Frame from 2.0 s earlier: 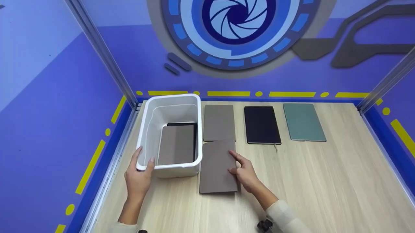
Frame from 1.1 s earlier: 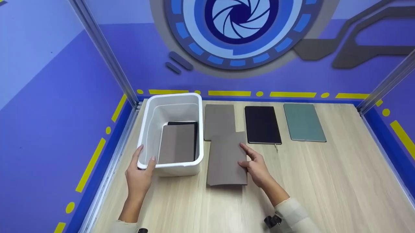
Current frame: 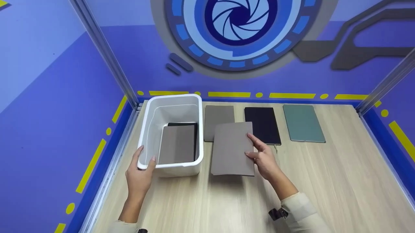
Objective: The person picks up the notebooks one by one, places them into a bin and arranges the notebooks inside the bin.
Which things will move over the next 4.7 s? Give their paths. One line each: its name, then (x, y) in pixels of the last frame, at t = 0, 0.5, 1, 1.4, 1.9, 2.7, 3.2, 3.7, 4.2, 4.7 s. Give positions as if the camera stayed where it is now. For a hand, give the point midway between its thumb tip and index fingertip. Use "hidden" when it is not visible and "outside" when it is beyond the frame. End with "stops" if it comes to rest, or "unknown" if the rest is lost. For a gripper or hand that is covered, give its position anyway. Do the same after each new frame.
gray-brown notebook: (233, 149) (234, 139) (231, 134) (227, 131) (220, 129) (208, 127) (195, 126) (177, 143) (181, 145) (181, 145)
right hand: (249, 145) (251, 137) (249, 131) (245, 128) (238, 125) (225, 122) (212, 121) (189, 127) (199, 124) (225, 122)

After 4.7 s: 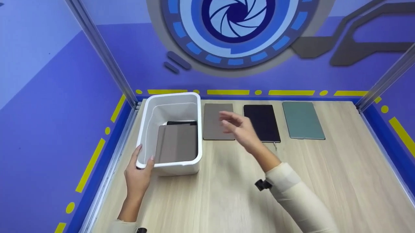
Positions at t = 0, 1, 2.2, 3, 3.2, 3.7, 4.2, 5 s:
green notebook: (303, 120) (303, 120) (303, 120) (303, 120) (303, 119) (302, 119) (303, 121) (307, 134)
right hand: (223, 121) (269, 134) (317, 135) (318, 128) (317, 126) (309, 128) (310, 130) (314, 141)

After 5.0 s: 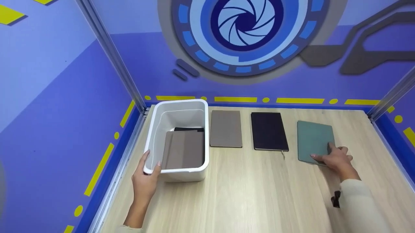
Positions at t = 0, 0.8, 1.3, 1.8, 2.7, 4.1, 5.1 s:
green notebook: (316, 143) (318, 164) (321, 168) stops
right hand: (324, 150) (331, 169) (337, 174) stops

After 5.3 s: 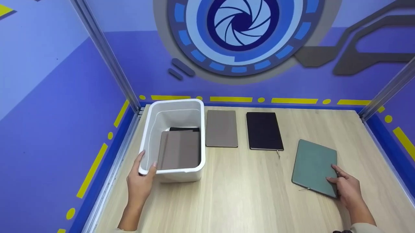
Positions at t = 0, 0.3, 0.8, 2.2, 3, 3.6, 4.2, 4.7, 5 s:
green notebook: (314, 168) (316, 168) (316, 165) (304, 151) (284, 141) (263, 135) (243, 131) (227, 128) (210, 125)
right hand: (332, 172) (334, 171) (335, 167) (323, 154) (302, 144) (281, 137) (262, 132) (245, 128) (228, 125)

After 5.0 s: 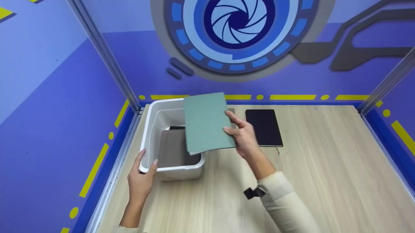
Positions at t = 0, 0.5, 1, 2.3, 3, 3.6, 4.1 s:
green notebook: (209, 123) (176, 146) stops
right hand: (227, 122) (189, 133) (197, 133) (275, 148) (280, 149) stops

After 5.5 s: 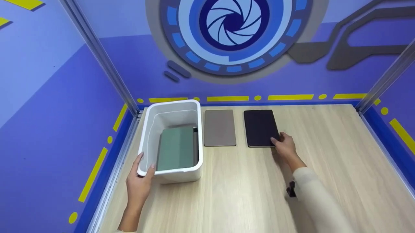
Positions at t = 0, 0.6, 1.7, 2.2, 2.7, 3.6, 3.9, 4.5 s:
black notebook with ribbon: (261, 128) (261, 128) (262, 133) (263, 138) (264, 141) stops
right hand: (279, 137) (272, 135) (274, 137) (276, 142) (275, 145) stops

